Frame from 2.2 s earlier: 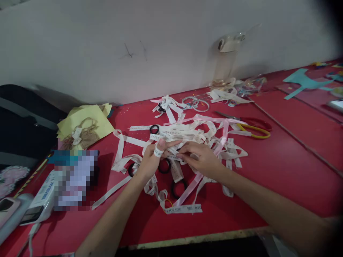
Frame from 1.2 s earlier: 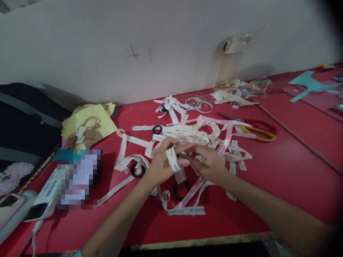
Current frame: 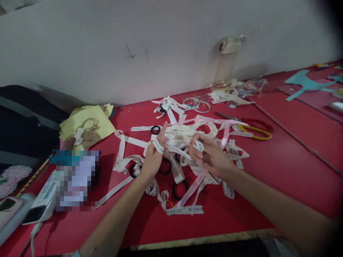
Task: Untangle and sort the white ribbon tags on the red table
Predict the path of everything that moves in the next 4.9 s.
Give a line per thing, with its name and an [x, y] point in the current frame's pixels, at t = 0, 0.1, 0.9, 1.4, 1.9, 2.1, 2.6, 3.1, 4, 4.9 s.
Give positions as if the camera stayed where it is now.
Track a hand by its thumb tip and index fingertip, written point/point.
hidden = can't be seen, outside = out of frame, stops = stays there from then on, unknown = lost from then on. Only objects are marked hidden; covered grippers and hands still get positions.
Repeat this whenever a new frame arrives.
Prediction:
white printed ribbon strip: [178, 151] [178, 151] [192, 167] [169, 166] [167, 153] [165, 154] [165, 155] [163, 157] [176, 154] [177, 158]
left hand: [165, 138]/[168, 129] [174, 143]/[171, 131] [199, 187]/[198, 179] [174, 182]/[205, 171] [166, 137]/[174, 136] [162, 137]/[175, 133] unknown
right hand: [194, 143]/[197, 146] [194, 143]/[197, 145] [196, 138]/[197, 139] [183, 151]/[183, 152] [178, 167]/[178, 169] [178, 170]/[173, 170] [177, 176]/[170, 171] [173, 186]/[163, 166] [178, 166]/[174, 162] [180, 168]/[177, 166]

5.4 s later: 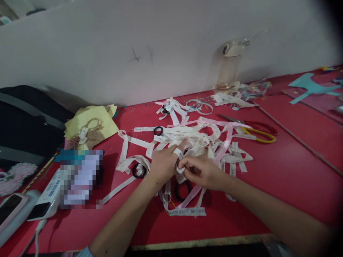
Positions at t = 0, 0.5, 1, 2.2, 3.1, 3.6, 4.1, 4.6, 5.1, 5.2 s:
white printed ribbon strip: [180, 158] [182, 158] [185, 152] [190, 163] [189, 167] [188, 168] stops
left hand: [181, 157]/[185, 141] [179, 161]/[184, 151] [174, 157]/[184, 139] [182, 160]/[179, 162] [181, 169]/[178, 169] [182, 168]/[181, 165] stops
right hand: [185, 171]/[180, 170] [186, 167]/[187, 165] [200, 144]/[194, 141] [191, 163]/[180, 157] [189, 162]/[179, 158] stops

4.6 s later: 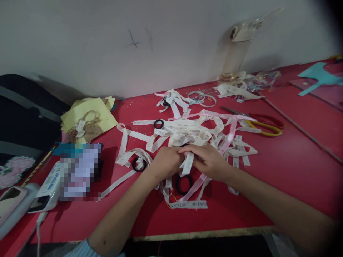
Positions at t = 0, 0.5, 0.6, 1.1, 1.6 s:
white printed ribbon strip: [187, 163] [187, 163] [187, 163] [184, 159] [188, 154]
left hand: [180, 160]/[181, 160] [182, 161]/[181, 160] [182, 161]/[181, 160] [182, 153]/[192, 143] [178, 151]/[190, 138]
right hand: [192, 157]/[179, 153] [191, 157]/[179, 152] [191, 157]/[179, 153] [191, 157]/[179, 147] [197, 153]/[189, 146]

